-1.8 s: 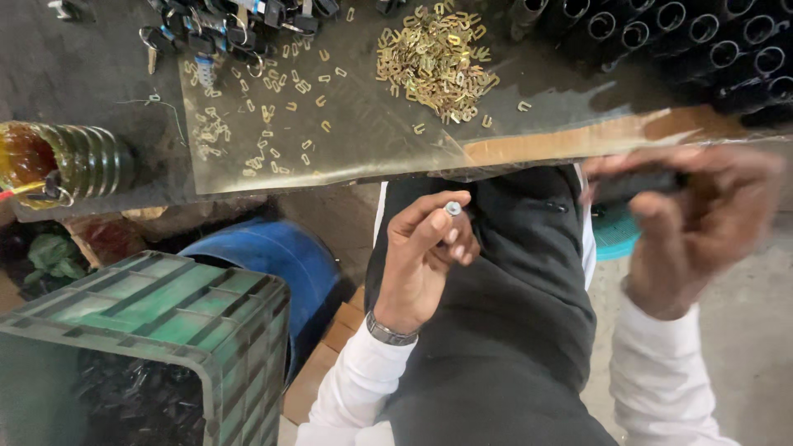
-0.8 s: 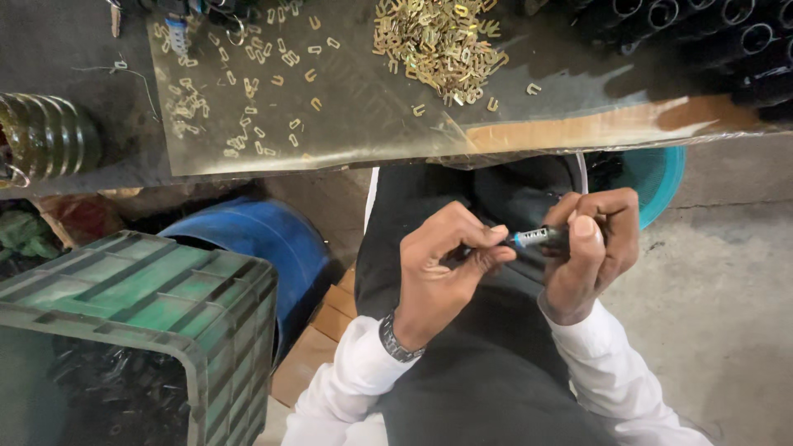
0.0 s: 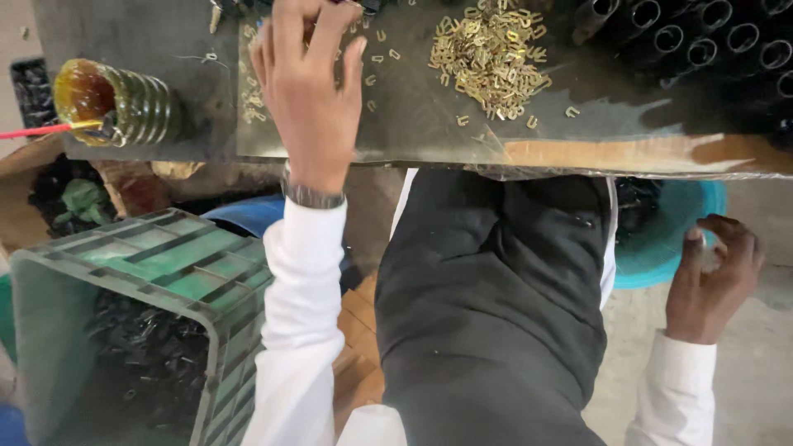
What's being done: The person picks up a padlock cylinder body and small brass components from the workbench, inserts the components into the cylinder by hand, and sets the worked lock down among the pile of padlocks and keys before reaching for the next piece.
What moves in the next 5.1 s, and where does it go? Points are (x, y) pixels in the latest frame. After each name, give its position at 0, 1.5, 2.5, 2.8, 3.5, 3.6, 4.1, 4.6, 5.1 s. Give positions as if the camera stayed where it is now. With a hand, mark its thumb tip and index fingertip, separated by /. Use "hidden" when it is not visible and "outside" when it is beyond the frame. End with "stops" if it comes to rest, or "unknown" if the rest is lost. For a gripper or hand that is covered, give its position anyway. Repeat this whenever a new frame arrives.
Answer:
silver and blue lock cylinder with keys: hidden (517, 221) (524, 228) (526, 229) (528, 231) (529, 237) (492, 229) (468, 212) (515, 226)
black tubular lock housing: hidden hidden hidden hidden hidden hidden hidden (719, 76) (599, 239)
small brass U-shaped clip: (462, 120) (439, 187) (511, 222) (515, 221) (521, 228) hidden hidden hidden hidden
left hand: (367, 41)/(352, 17) (440, 190)/(436, 182) (501, 226)/(498, 214) (507, 225)/(501, 215) (514, 231)/(506, 223) (516, 235)/(514, 222) (493, 232)/(489, 227) (476, 219)/(484, 205) (493, 233)/(504, 206)
right hand: (690, 230)/(699, 228) (526, 234)/(502, 218) (520, 237)/(550, 237) (521, 232)/(551, 237) (520, 238)/(547, 246) (520, 241)/(551, 248) (663, 133)/(714, 110) (642, 128)/(694, 122) (635, 236)/(619, 224)

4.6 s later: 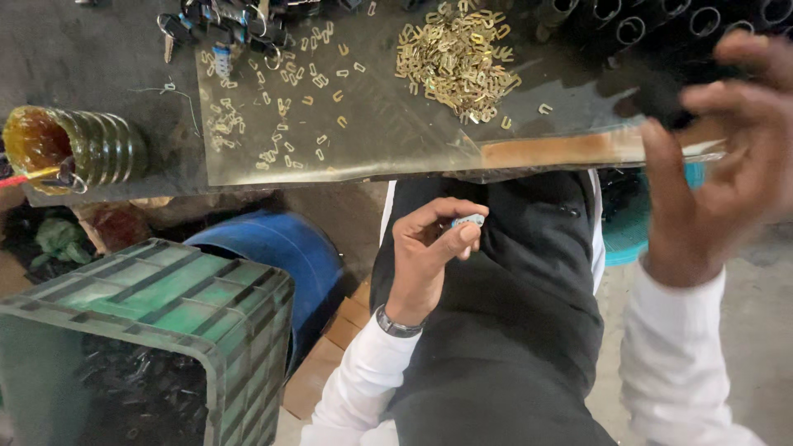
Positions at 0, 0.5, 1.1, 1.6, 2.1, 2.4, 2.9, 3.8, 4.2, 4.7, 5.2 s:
silver and blue lock cylinder with keys: (466, 223) (515, 235) (544, 263) (598, 254) hidden hidden hidden hidden hidden hidden hidden
black tubular lock housing: (706, 72) (602, 241) (593, 262) (631, 257) hidden hidden hidden hidden hidden hidden hidden
silver and blue lock cylinder with keys: hidden hidden hidden hidden hidden (406, 113) (539, 218) (525, 219) (511, 230) (512, 231) (513, 237)
small brass U-shaped clip: (507, 121) (507, 121) (507, 121) (507, 121) (507, 121) (507, 121) (507, 121) (498, 224) (490, 222) (501, 229) (505, 237)
left hand: (475, 230)/(481, 214) (494, 244)/(502, 214) (514, 266)/(516, 266) (522, 271)/(523, 240) (353, 12)/outside (364, 98)/(368, 78) (470, 190)/(474, 169) (494, 236)/(490, 207) (486, 228)/(488, 215) (497, 235)/(491, 224) (500, 241)/(497, 232)
right hand: (633, 128)/(685, 119) (638, 237)/(618, 223) (592, 239)/(589, 247) (649, 228)/(635, 249) (636, 223)/(639, 215) (519, 250)/(482, 239) (518, 220)/(506, 235) (527, 231)/(509, 217) (523, 241)/(517, 226) (514, 250)/(527, 233) (505, 255)/(524, 242)

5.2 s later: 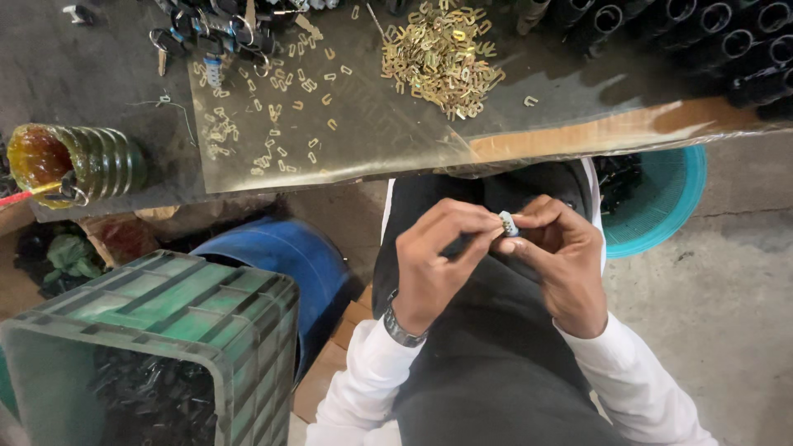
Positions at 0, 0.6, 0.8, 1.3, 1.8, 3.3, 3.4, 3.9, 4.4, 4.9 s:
silver and blue lock cylinder with keys: (508, 225) (470, 222) (458, 215) (467, 202) (479, 206) (512, 212) (512, 211) (458, 212) (487, 218) (386, 140)
black tubular lock housing: hidden hidden hidden (607, 105) (538, 200) (549, 213) (550, 211) (534, 224) (535, 229) (446, 215)
left hand: (495, 229)/(491, 219) (472, 224)/(469, 215) (467, 221)/(469, 203) (455, 218)/(459, 193) (457, 215)/(455, 198) (491, 212)/(483, 201) (490, 207)/(484, 200) (437, 209)/(444, 210) (472, 230)/(476, 220) (384, 162)/(370, 152)
right hand: (503, 244)/(521, 230) (595, 114)/(636, 90) (594, 66)/(640, 27) (598, 122)/(640, 102) (542, 204)/(529, 185) (559, 180)/(542, 212) (561, 181)/(542, 211) (543, 203)/(527, 219) (500, 222)/(499, 210) (429, 187)/(390, 153)

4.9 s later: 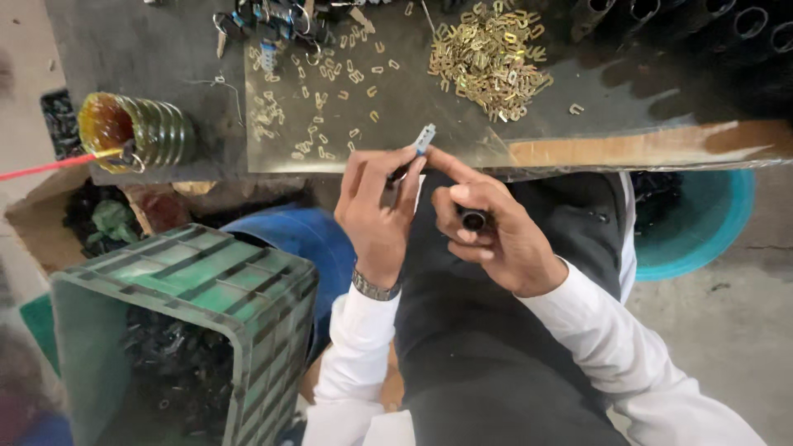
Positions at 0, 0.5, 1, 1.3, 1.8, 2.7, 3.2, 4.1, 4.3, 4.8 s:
silver and blue lock cylinder with keys: (423, 141) (372, 151) (384, 136) (398, 139) (504, 204) (486, 219) (471, 224) (485, 238) (477, 241) (485, 246)
black tubular lock housing: (473, 219) (493, 219) (503, 221) (488, 215) (522, 219) (511, 229) (499, 237) (518, 248) (518, 250) (527, 252)
left hand: (418, 162)/(406, 151) (392, 160)/(374, 150) (383, 163)/(369, 152) (386, 163)/(366, 151) (289, 164)/(290, 147) (242, 182)/(228, 171) (241, 183)/(232, 182) (462, 242)/(454, 234) (462, 246)/(457, 235) (474, 252)/(480, 231)
right hand: (460, 191)/(424, 153) (475, 193)/(426, 147) (482, 194)/(417, 148) (471, 186)/(424, 154) (500, 218)/(487, 213) (496, 234)/(475, 227) (472, 235)/(461, 231) (478, 260)/(485, 251) (475, 262)/(482, 251) (480, 271)/(497, 246)

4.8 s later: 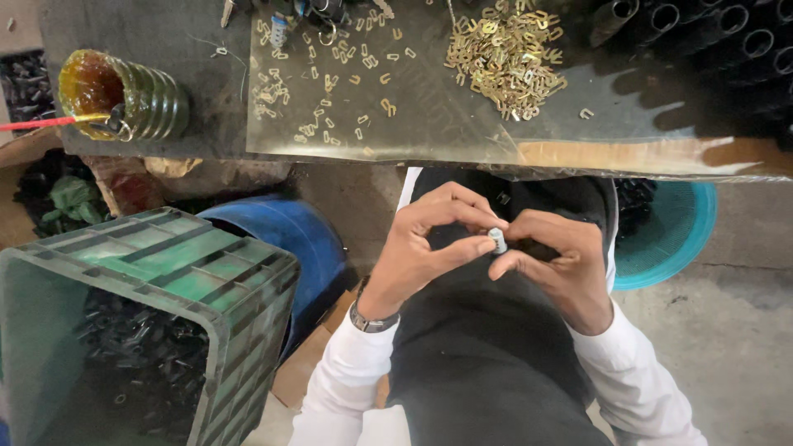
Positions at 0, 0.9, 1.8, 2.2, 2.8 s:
silver and blue lock cylinder with keys: (497, 240) (442, 198) (492, 214) (489, 208) (510, 214)
black tubular lock housing: hidden hidden (668, 24) (675, 83) (593, 236)
left hand: (488, 245)/(495, 224) (446, 200)/(444, 198) (481, 216)/(503, 209) (472, 208)/(506, 198) (494, 223)/(509, 212)
right hand: (488, 265)/(506, 241) (501, 257)/(501, 231) (648, 59)/(677, 36) (679, 110)/(720, 84) (545, 233)/(575, 221)

